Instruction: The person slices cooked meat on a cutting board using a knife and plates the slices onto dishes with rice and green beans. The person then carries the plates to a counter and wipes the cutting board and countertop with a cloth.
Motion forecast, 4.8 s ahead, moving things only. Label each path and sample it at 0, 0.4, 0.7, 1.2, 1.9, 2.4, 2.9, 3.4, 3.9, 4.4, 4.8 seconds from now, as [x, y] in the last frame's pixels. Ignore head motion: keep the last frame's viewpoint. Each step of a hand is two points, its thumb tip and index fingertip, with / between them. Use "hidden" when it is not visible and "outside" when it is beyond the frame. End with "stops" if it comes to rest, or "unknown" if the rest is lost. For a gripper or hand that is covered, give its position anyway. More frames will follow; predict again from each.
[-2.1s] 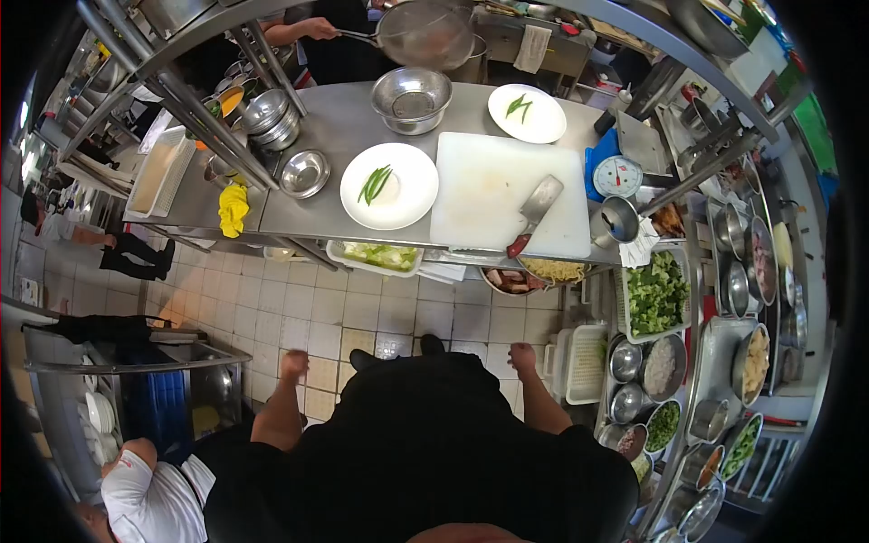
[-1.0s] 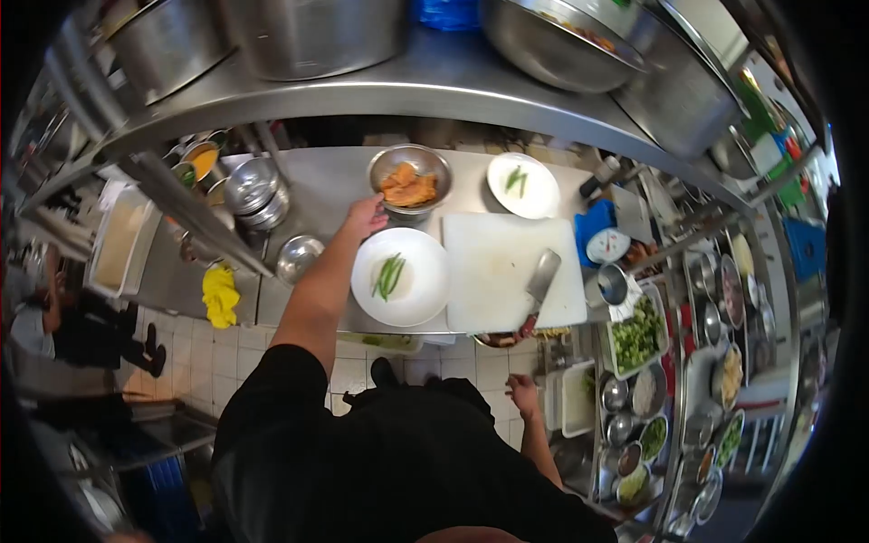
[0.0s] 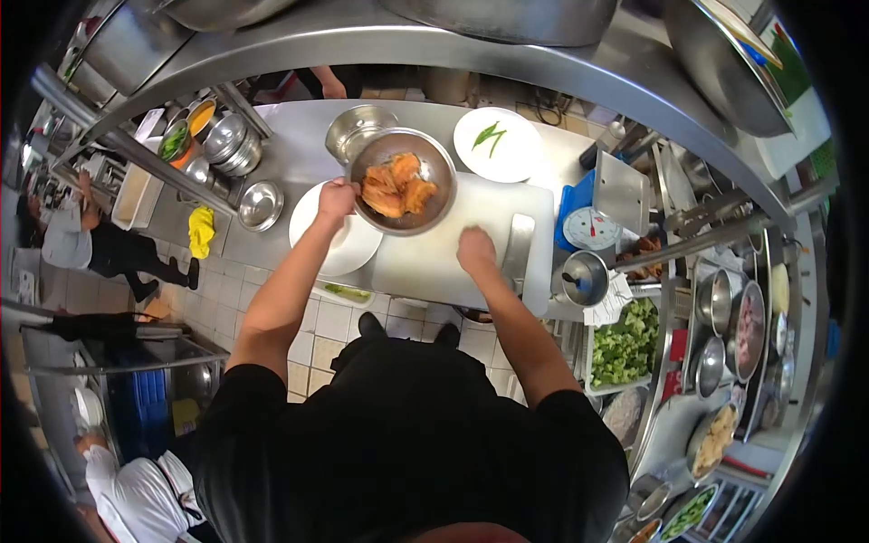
cleaver with red handle: [517, 252] [517, 251] [518, 251] [519, 256] [448, 203] [398, 227] [410, 231] stops
steel strainer bowl: [402, 181] [449, 192] [393, 128] [365, 119] [371, 125] stops
piece of fried meat: hidden [443, 249] [442, 246] [442, 246] [442, 246] [442, 246] [442, 246] [431, 264] [430, 266] [430, 266] [441, 251]
piece of fried meat: hidden [441, 227] [445, 222] [445, 222] [445, 222] [445, 222] [445, 222] [445, 222] [443, 217] [429, 260] [444, 244]
left hand: [358, 186]/[359, 190] [408, 188]/[403, 187] [350, 141]/[348, 143] [342, 137]/[345, 140] [446, 238]/[459, 235] [392, 257]/[393, 255] [397, 268]/[394, 262] [398, 262]/[395, 258] stops
right hand: [466, 242]/[468, 240] [505, 290]/[524, 281] [506, 297]/[529, 288] [508, 299]/[521, 295] [461, 268]/[449, 275] [435, 286]/[433, 281] [473, 268]/[488, 232] [446, 269]/[458, 264] [444, 236]/[454, 214] [429, 280]/[449, 241] [443, 267]/[467, 218]

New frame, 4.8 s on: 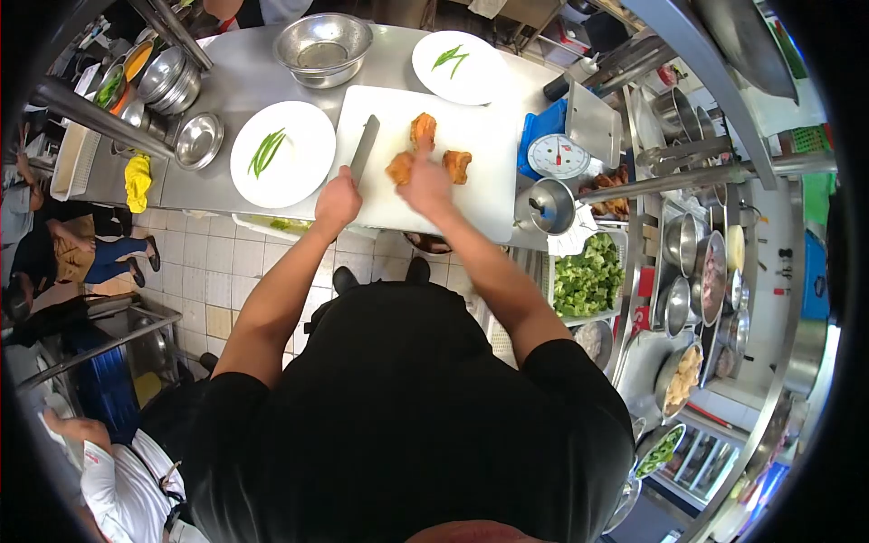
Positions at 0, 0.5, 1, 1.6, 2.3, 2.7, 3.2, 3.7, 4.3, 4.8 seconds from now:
cleaver with red handle: [363, 149] [365, 148] [364, 147] [363, 147] [363, 149] [318, 195] [266, 256] [256, 269] [327, 182] [361, 150]
piece of fried meat: [399, 172] [491, 143] stops
piece of fried meat: [402, 166] [486, 135] stops
piece of fried meat: [424, 130] [424, 130] [420, 131] [405, 139] [400, 176] stops
piece of fried meat: [458, 166] [458, 166] [427, 122] [405, 132] [405, 170] stops
yellow cloth: [137, 182] [137, 182] [137, 182] [137, 182] [137, 182] [137, 182] [134, 189] [139, 227] [410, 114] [433, 131]
left hand: [353, 182]/[347, 180] [353, 182]/[347, 180] [352, 186]/[348, 181] [350, 184]/[347, 179] [351, 191]/[348, 181] [343, 216]/[343, 207] [260, 293]/[262, 286] [242, 304]/[246, 298] [306, 218]/[303, 213] [344, 191]/[340, 183]
right hand: [403, 189]/[430, 136] [454, 153]/[492, 126] [413, 134]/[455, 108] [403, 155]/[418, 130] [462, 171]/[472, 142] [285, 207]/[266, 175] [141, 195]/[124, 191] [136, 223]/[126, 220] [432, 117]/[422, 98] [401, 185]/[416, 154]

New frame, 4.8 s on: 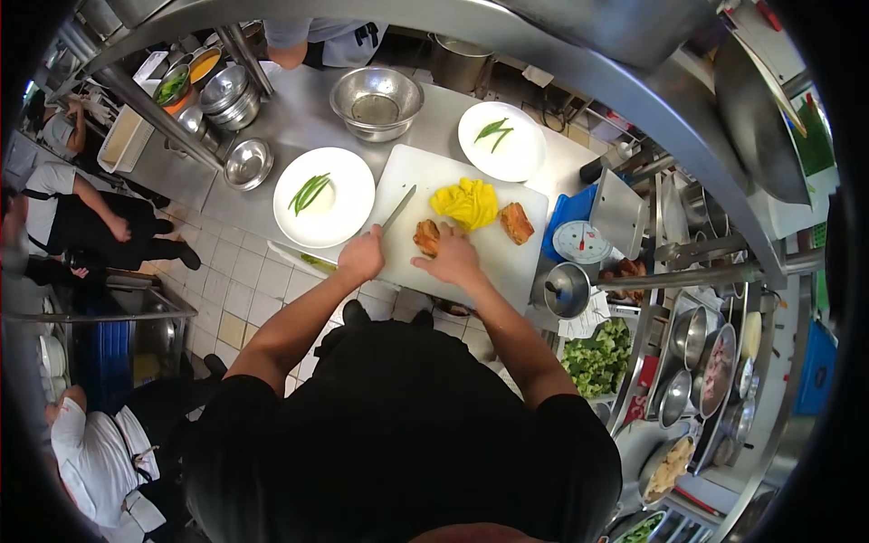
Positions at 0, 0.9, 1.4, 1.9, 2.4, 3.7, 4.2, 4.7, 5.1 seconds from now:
cleaver with red handle: [396, 212] [413, 234] [423, 232] [422, 229] [418, 250] [397, 236] [427, 262] [471, 263] [480, 251]
piece of fried meat: [426, 239] [417, 239] [417, 237] [417, 239] [414, 238] stops
piece of fried meat: [430, 232] [473, 246] [473, 246] [473, 246] [473, 246] [473, 246] [472, 248] [463, 261] [467, 262]
left hand: [374, 247]/[372, 239] [378, 263]/[380, 256] [388, 259]/[389, 253] [389, 257]/[389, 250] [387, 277]/[388, 272] [370, 261]/[367, 256] [406, 283]/[398, 281] [436, 296]/[434, 287] [449, 280]/[445, 273]
right hand: [428, 252]/[446, 225] [419, 259]/[426, 241] [419, 258]/[425, 241] [423, 263]/[429, 244] [427, 263]/[432, 252] [404, 247]/[412, 233] [467, 262]/[482, 248] [467, 282]/[473, 264] [472, 285]/[478, 265]

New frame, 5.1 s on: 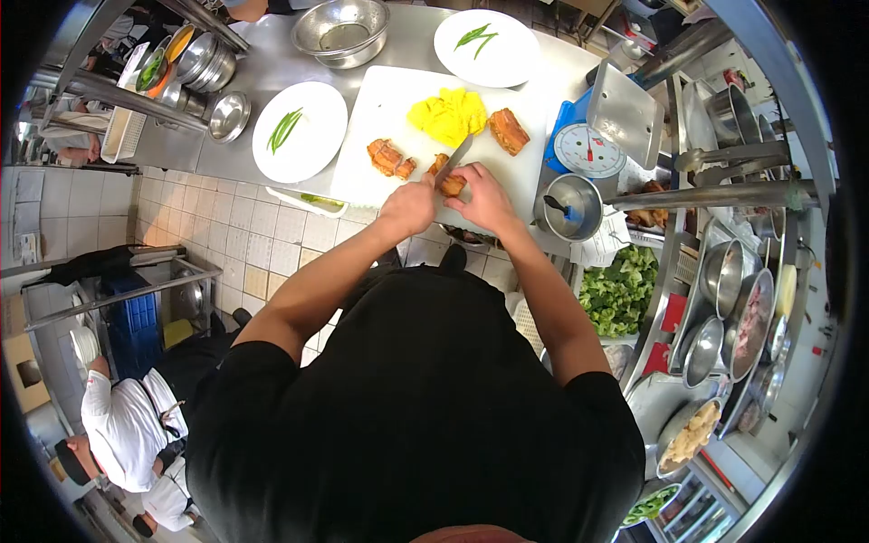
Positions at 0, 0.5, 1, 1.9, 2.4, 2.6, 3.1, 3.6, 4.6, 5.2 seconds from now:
cleaver with red handle: [452, 160] [457, 171] [432, 168] [425, 152] [400, 80] [411, 79] [409, 86] stops
piece of fried meat: [390, 159] [390, 159] [390, 159] [390, 159] [390, 159] [390, 159] [390, 159] [432, 159] [386, 161] [387, 166]
piece of fried meat: [447, 176] [444, 174] [439, 177] [436, 174] [438, 176] [438, 176] [443, 180] [436, 160] [381, 154] [383, 158]
left hand: [425, 197]/[422, 190] [429, 209]/[427, 201] [400, 207]/[400, 198] [390, 185]/[389, 177] [364, 108]/[393, 84] [383, 106]/[410, 83] [426, 175]/[434, 159] [412, 160]/[425, 142] [358, 164]/[372, 138] [369, 172]/[368, 144]
right hand: [453, 201]/[459, 179] [459, 197]/[462, 185] [449, 170]/[448, 170] [451, 169]/[448, 166] [448, 117]/[446, 98] [464, 189]/[473, 162] [446, 205]/[463, 175] [434, 181]/[452, 157] [384, 177]/[401, 141] [399, 177]/[392, 142]

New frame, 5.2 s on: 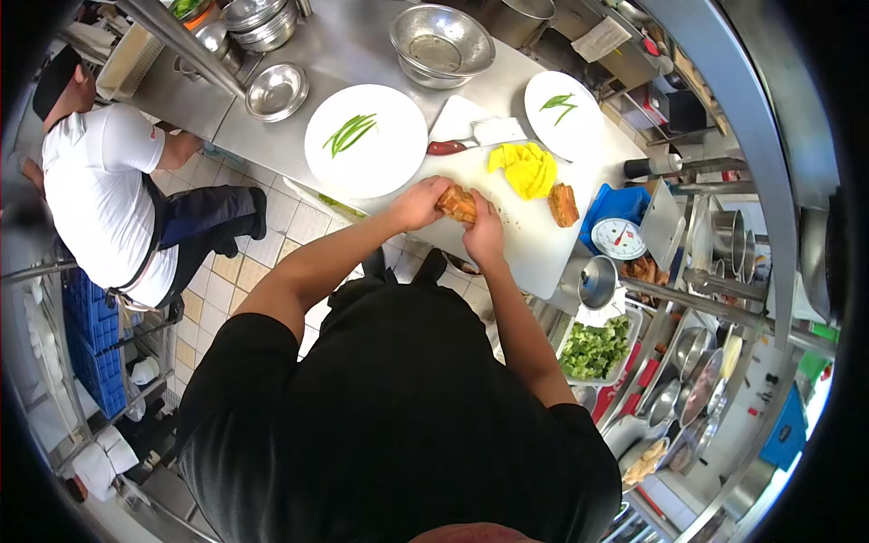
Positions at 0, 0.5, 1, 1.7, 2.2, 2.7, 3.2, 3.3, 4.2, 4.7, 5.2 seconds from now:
cleaver with red handle: [492, 133] [492, 133] [492, 133] [492, 133] [492, 133] [494, 133] [481, 156] [480, 158] [486, 193] [485, 233] [466, 180]
piece of fried meat: [565, 204] [565, 204] [565, 204] [565, 204] [565, 204] [565, 204] [565, 204] [565, 204] [564, 180] [516, 173] [506, 181]
piece of fried meat: [455, 208] [453, 209] [426, 171] [391, 154] stops
piece of fried meat: [459, 202] [457, 203] [427, 164] [388, 146] stops
yellow cloth: [524, 168] [524, 168] [524, 168] [524, 168] [524, 168] [520, 163] [586, 157] [586, 174] [596, 203] stops
left hand: [443, 212]/[451, 185] [444, 214]/[449, 189] [414, 185]/[411, 156] [381, 172]/[366, 167] [387, 179]/[375, 172] [471, 151]/[471, 138] [457, 195]/[457, 173] [458, 197]/[456, 177] [459, 230]/[458, 219] [445, 254]/[447, 245] [440, 221]/[435, 209]
right hand: [470, 226]/[475, 191] [467, 223]/[470, 190] [443, 182]/[436, 151] [409, 139]/[387, 123] [421, 141]/[419, 110] [528, 179]/[554, 155] [603, 166]/[601, 155] [601, 178]/[602, 170] [556, 195]/[575, 180] [515, 193]/[532, 170] [509, 204]/[520, 183]

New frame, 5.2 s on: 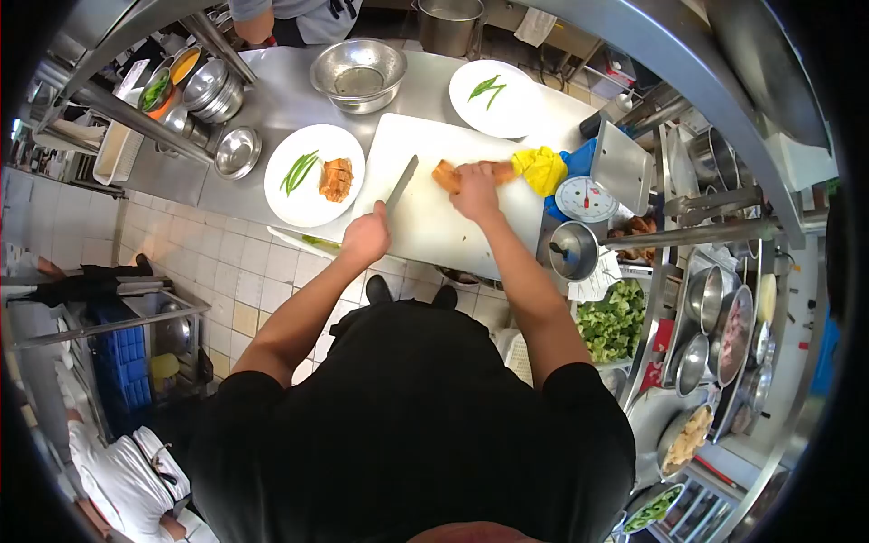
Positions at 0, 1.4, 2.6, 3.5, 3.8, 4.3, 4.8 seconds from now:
cleaver with red handle: [401, 185] [449, 180] [431, 182] [440, 221] [420, 192] [456, 208] [467, 208]
piece of fried meat: [502, 171] [502, 171] [502, 171] [479, 167] [457, 196] [458, 212] [468, 208]
piece of fried meat: [447, 176] [434, 207] [422, 201] [425, 203] [403, 182] [411, 181] [411, 181]
left hand: [383, 228]/[377, 218] [425, 218]/[419, 208] [403, 219]/[401, 213] [414, 255]/[409, 248] [398, 228]/[396, 220] [422, 245]/[420, 236] [436, 241]/[432, 233]
right hand: [454, 197]/[459, 174] [443, 228]/[447, 211] [425, 215]/[432, 202] [489, 162]/[479, 152] [457, 213]/[468, 192] [456, 231]/[461, 213] [468, 232]/[472, 218]

